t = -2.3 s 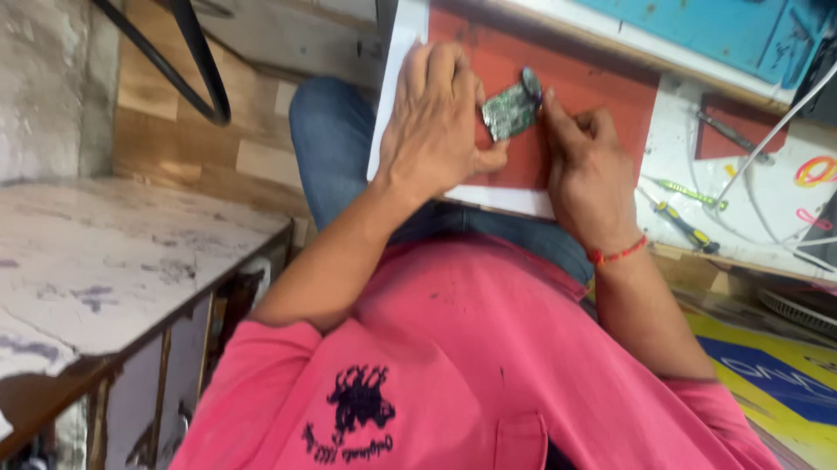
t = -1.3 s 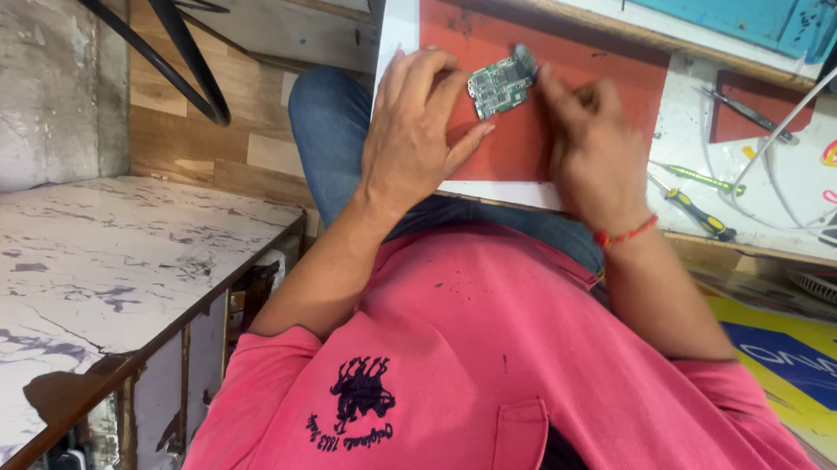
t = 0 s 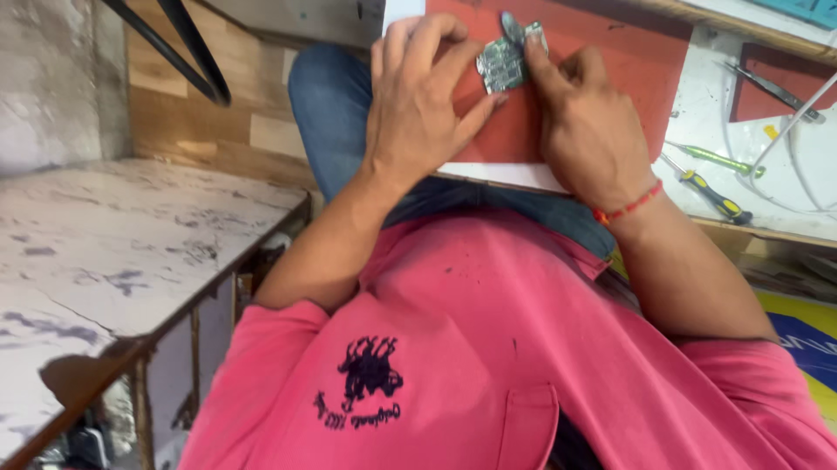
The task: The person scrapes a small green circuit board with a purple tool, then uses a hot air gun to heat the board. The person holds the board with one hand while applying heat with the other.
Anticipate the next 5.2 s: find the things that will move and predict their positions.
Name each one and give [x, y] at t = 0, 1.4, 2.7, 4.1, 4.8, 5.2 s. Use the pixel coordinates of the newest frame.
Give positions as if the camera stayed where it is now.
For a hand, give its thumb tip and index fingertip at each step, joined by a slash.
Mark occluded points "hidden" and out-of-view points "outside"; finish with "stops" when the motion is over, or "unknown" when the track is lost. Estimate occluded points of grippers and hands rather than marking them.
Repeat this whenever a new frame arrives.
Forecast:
small green circuit board: [507, 60] [507, 70] [504, 82] [508, 86] stops
purple cleaning brush: [518, 35] [530, 69] [535, 53] [535, 64] [516, 99] [511, 101]
left hand: [499, 106]/[482, 58] [491, 112]/[475, 61] [490, 119]/[474, 56] [493, 119]/[471, 73] [493, 124]/[472, 80] [490, 126]/[469, 82]
right hand: [559, 115]/[531, 59] [563, 129]/[536, 83] [571, 122]/[544, 70] [574, 126]/[547, 81] [559, 149]/[525, 99] [559, 152]/[518, 106]

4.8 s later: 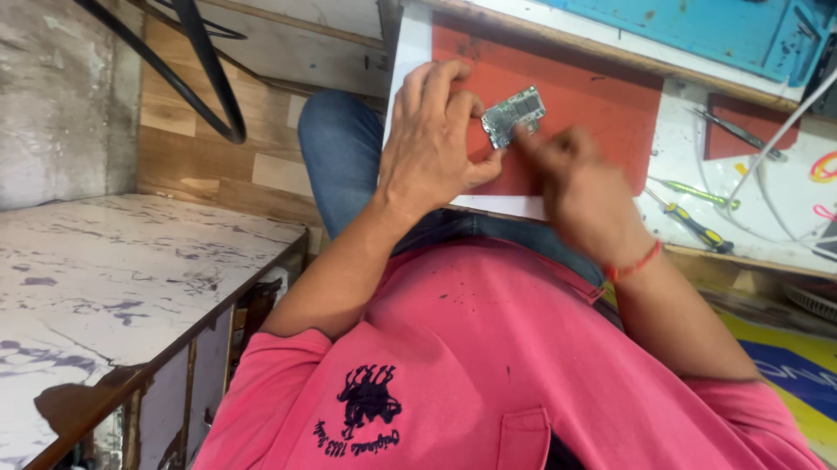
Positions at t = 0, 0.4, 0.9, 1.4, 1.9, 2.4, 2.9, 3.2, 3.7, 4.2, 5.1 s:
small green circuit board: [513, 116] [510, 118] [508, 118] [510, 117] [509, 120] [508, 118] [506, 115] [498, 137] [508, 132] stops
purple cleaning brush: [513, 128] [507, 130] [492, 132] [500, 139] [501, 138] [503, 132] [494, 129] [520, 113] [525, 113] [524, 113] [497, 144]
left hand: [491, 151]/[472, 111] [489, 153]/[469, 113] [494, 158]/[474, 107] [490, 155]/[478, 113] [489, 154]/[476, 110] [488, 151]/[476, 103] [488, 153]/[477, 101] [487, 167]/[469, 119] [498, 171]/[482, 123] [495, 164]/[472, 120] [489, 165]/[468, 137]

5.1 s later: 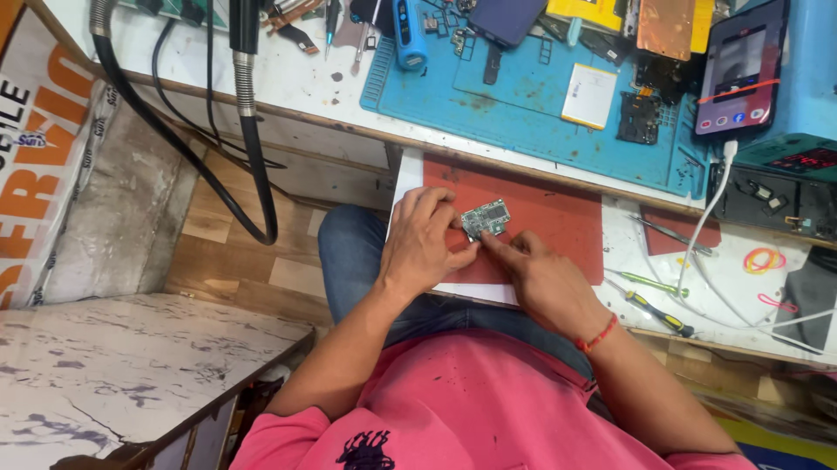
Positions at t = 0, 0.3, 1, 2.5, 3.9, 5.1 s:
purple cleaning brush: [477, 230] [486, 225] [468, 233] [472, 227] [490, 201] [470, 231]
left hand: [471, 246]/[452, 224] [472, 245]/[452, 222] [463, 243]/[449, 210] [465, 236]/[450, 187] [465, 240]/[449, 209] [464, 244]/[449, 213]
right hand: [523, 260]/[493, 223] [521, 260]/[496, 220] [517, 256]/[488, 225] [505, 257]/[472, 218] [525, 247]/[497, 209] [522, 259]/[488, 224]

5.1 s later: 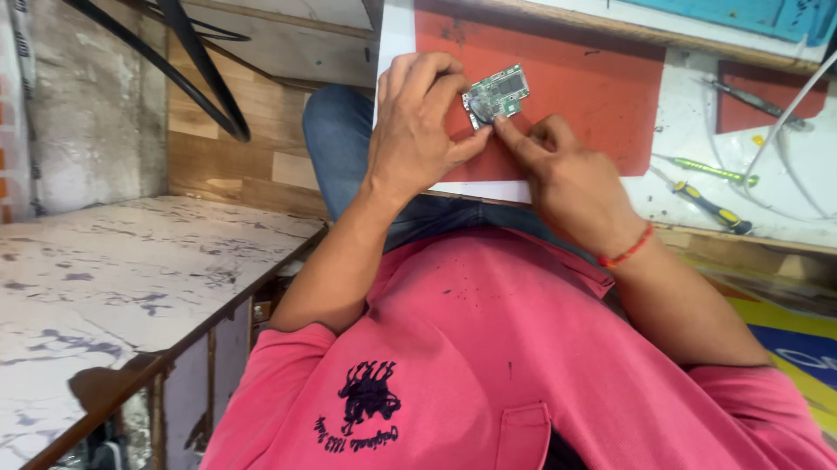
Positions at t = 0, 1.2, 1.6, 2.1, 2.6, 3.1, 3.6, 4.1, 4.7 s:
small green circuit board: [497, 97] [497, 110] [501, 120] [501, 116] [497, 112] [505, 112] [506, 110] [504, 112] [497, 99]
purple cleaning brush: [489, 112] [510, 107] [519, 110] [517, 112] [506, 113] [502, 126] [504, 119] [497, 128] [512, 78]
left hand: [480, 131]/[462, 89] [485, 141]/[470, 87] [487, 158]/[469, 112] [487, 157]/[469, 111] [484, 151]/[464, 105] [488, 148]/[468, 102] [488, 148]/[471, 103] [485, 149]/[467, 104] [484, 136]/[462, 97]
right hand: [554, 148]/[513, 102] [555, 146]/[519, 98] [555, 155]/[530, 110] [554, 161]/[526, 115] [547, 159]/[518, 116] [544, 177]/[513, 126] [547, 165]/[515, 116] [551, 177]/[509, 129] [556, 140]/[525, 92]

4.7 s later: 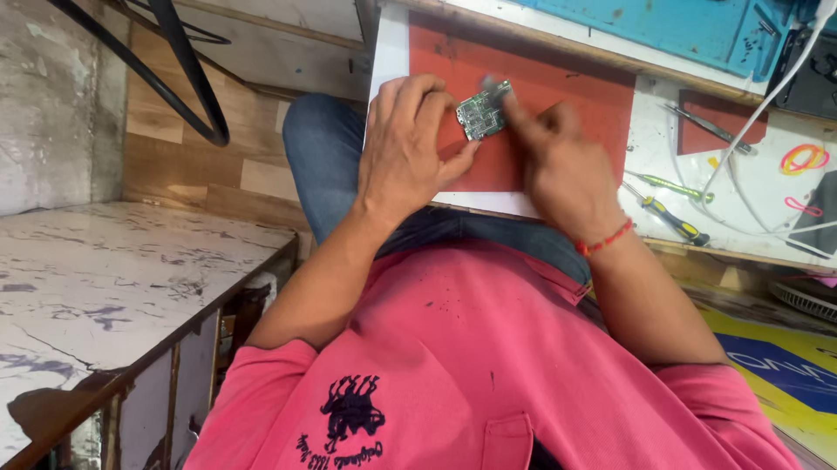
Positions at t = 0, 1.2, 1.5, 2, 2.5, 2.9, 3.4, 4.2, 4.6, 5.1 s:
purple cleaning brush: [497, 93] [468, 103] [493, 119] [486, 120] [480, 126] [468, 107] [497, 95] [486, 114] [501, 105] [475, 122]
left hand: [470, 147]/[451, 109] [468, 160]/[449, 99] [467, 155]/[451, 108] [467, 153]/[453, 107] [459, 147]/[448, 101] [460, 148]/[444, 93] [466, 155]/[441, 114] [464, 151]/[441, 111] [466, 152]/[443, 110] [464, 153]/[442, 102]
right hand: [538, 153]/[509, 106] [520, 162]/[482, 114] [544, 177]/[507, 132] [531, 159]/[498, 121] [523, 169]/[490, 131] [499, 162]/[475, 114] [523, 148]/[505, 108] [522, 166]/[499, 119] [525, 158]/[505, 116] [520, 169]/[484, 124]

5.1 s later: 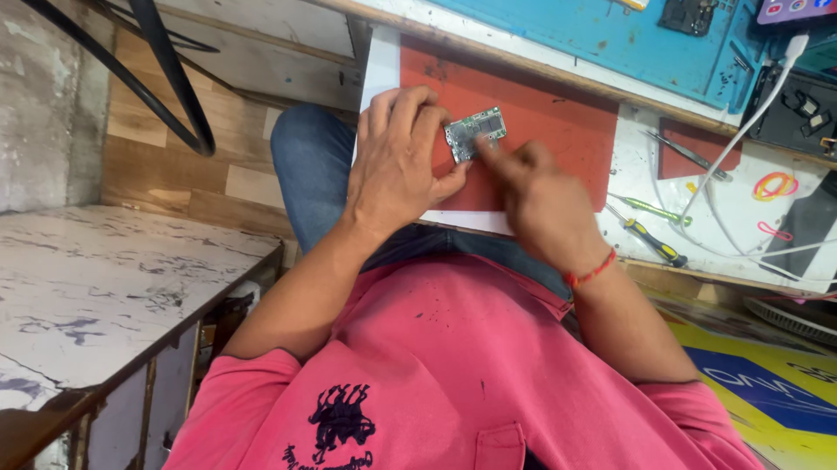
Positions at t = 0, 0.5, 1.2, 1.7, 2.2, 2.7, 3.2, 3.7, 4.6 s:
purple cleaning brush: [473, 137] [465, 137] [531, 125] [495, 127] [462, 145] [497, 125] [469, 139] [468, 140] [473, 147]
left hand: [462, 167]/[443, 116] [458, 171]/[443, 122] [460, 164]/[443, 121] [461, 169]/[438, 153] [460, 170]/[444, 123] [465, 168]/[443, 126] [459, 168]/[441, 129] [457, 167]/[442, 126] [459, 161]/[445, 121]
right hand: [516, 185]/[483, 139] [507, 193]/[479, 152] [547, 177]/[542, 137] [516, 168]/[502, 133] [494, 181]/[471, 145] [516, 170]/[501, 133] [500, 187]/[483, 149] [498, 188]/[478, 151] [508, 199]/[479, 155]

